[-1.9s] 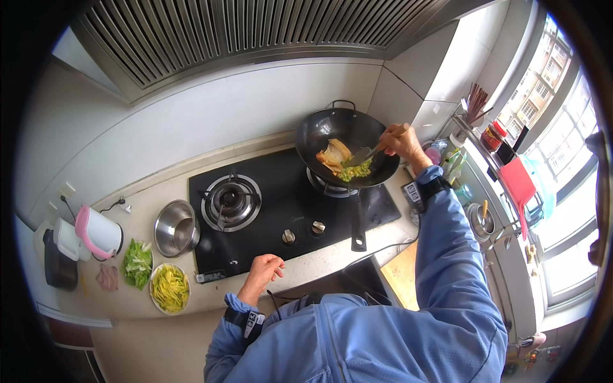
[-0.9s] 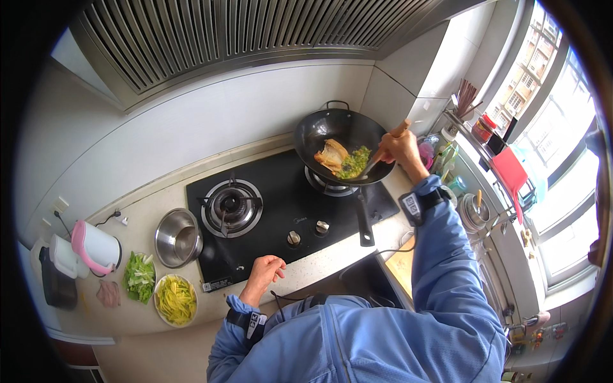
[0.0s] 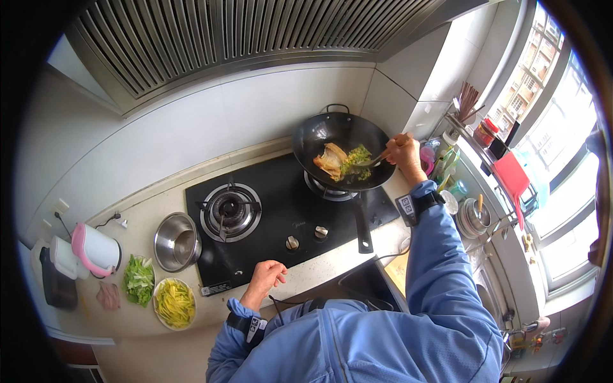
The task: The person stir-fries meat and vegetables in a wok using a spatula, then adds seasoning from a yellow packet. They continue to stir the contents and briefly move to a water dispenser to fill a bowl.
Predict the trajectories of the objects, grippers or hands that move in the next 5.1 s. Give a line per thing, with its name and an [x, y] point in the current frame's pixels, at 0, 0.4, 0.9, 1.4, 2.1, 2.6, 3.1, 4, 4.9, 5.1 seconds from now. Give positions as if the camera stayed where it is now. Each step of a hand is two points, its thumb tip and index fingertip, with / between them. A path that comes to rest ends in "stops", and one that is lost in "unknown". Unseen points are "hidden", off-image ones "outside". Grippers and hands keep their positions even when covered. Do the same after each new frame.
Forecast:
metal spatula with wooden handle: [381, 156] [381, 154] [386, 148] [386, 143] [376, 143] [379, 150] [383, 160] [377, 172] [373, 176] [373, 178]
right hand: [391, 140]/[389, 145] [393, 137]/[392, 142] [395, 126]/[393, 132] [397, 126]/[394, 131] [387, 131]/[386, 135] [394, 138]/[391, 142] [396, 149]/[392, 152] [400, 158]/[393, 162] [386, 169]/[383, 171] [385, 171]/[382, 174]

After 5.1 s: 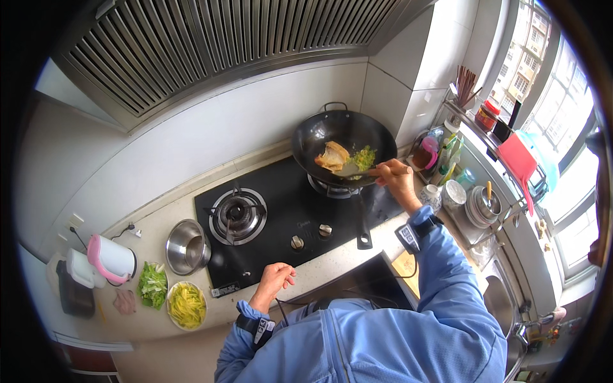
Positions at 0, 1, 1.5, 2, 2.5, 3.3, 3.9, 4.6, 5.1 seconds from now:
metal spatula with wooden handle: [371, 172] [372, 162] [370, 159] [371, 163] [364, 165] [382, 146] [370, 153] [377, 154] [378, 156]
left hand: [290, 270]/[294, 274] [299, 269]/[302, 274] [305, 269]/[308, 274] [299, 270]/[303, 273] [298, 271]/[302, 274] [299, 266]/[302, 270] stops
right hand: [382, 164]/[380, 167] [384, 157]/[380, 159] [376, 158]/[374, 157] [397, 163]/[385, 165] [387, 174]/[372, 167] [404, 167]/[400, 165] [396, 167]/[391, 167] [397, 166]/[395, 166] [404, 171]/[402, 176]

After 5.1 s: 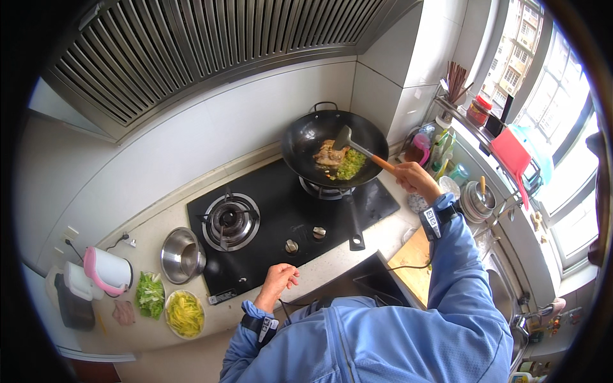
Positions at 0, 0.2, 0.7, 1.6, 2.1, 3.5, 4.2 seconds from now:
metal spatula with wooden handle: [370, 156] [369, 164] [367, 165] [366, 151] [364, 150] [386, 141] [388, 140]
right hand: [397, 170]/[395, 175] [401, 177]/[398, 183] [394, 179]/[393, 187] [378, 160]/[377, 163] [392, 158]/[390, 156] [405, 130]/[406, 130] [409, 124]/[406, 126]

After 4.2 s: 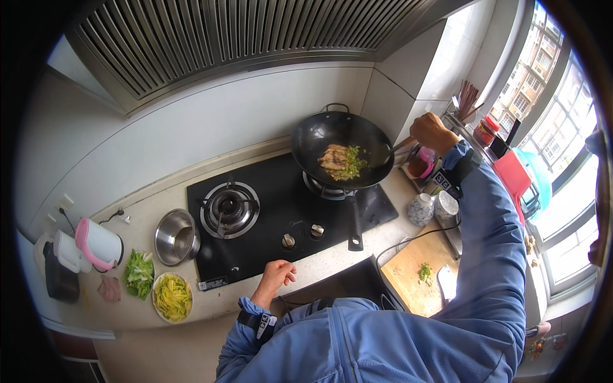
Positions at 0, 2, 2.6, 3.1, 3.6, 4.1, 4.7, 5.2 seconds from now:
metal spatula with wooden handle: [397, 147] [399, 154] [396, 165] [374, 170] [374, 162] [372, 167] [377, 168] [395, 167]
right hand: [418, 134]/[416, 136] [423, 140]/[421, 139] [422, 148]/[420, 147] [410, 172]/[407, 176] [404, 177]/[399, 176] [400, 183]/[396, 183] [405, 188]/[402, 186] [418, 190]/[415, 187]

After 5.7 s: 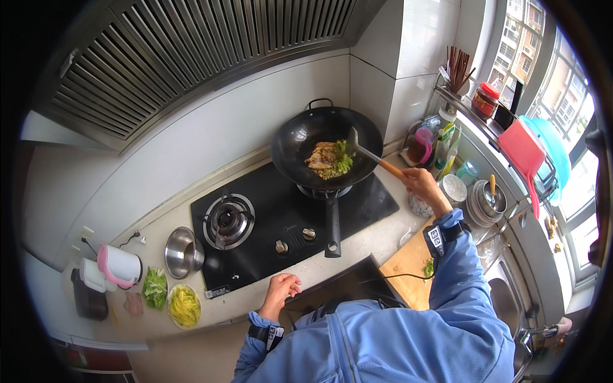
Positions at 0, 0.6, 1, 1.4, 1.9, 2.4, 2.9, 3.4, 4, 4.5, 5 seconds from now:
metal spatula with wooden handle: [377, 160] [377, 151] [378, 138] [370, 123] [355, 109] [341, 116] [357, 113] [370, 126] [365, 141] [365, 150] [368, 169]
left hand: [293, 277]/[297, 281] [289, 282]/[293, 286] [284, 280]/[288, 283] [276, 285]/[281, 289] [269, 283]/[274, 286] [276, 281]/[281, 283] stops
right hand: [404, 177]/[402, 173] [404, 167]/[401, 167] [415, 138]/[397, 135] [382, 113]/[388, 105] [367, 90]/[369, 91] [356, 110]/[356, 109] [371, 106]/[371, 106] [385, 119]/[390, 112] [394, 134]/[394, 134] [405, 150]/[394, 146] [406, 174]/[399, 166]

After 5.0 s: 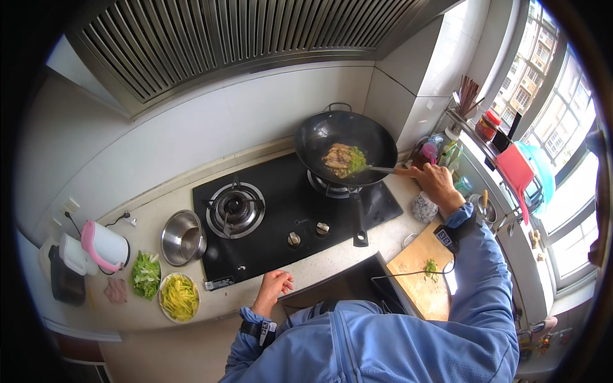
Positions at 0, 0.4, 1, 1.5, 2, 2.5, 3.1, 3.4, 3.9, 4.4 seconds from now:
metal spatula with wooden handle: [389, 170] [391, 164] [363, 156] [380, 172] [381, 176] stops
right hand: [423, 178]/[417, 171] [424, 179]/[416, 167] [383, 164]/[380, 159] [406, 194]/[402, 182] [410, 200]/[404, 193] [430, 260]/[431, 262] [435, 274]/[433, 275] [437, 274]/[434, 272] [427, 269]/[423, 268] [438, 224]/[439, 220]

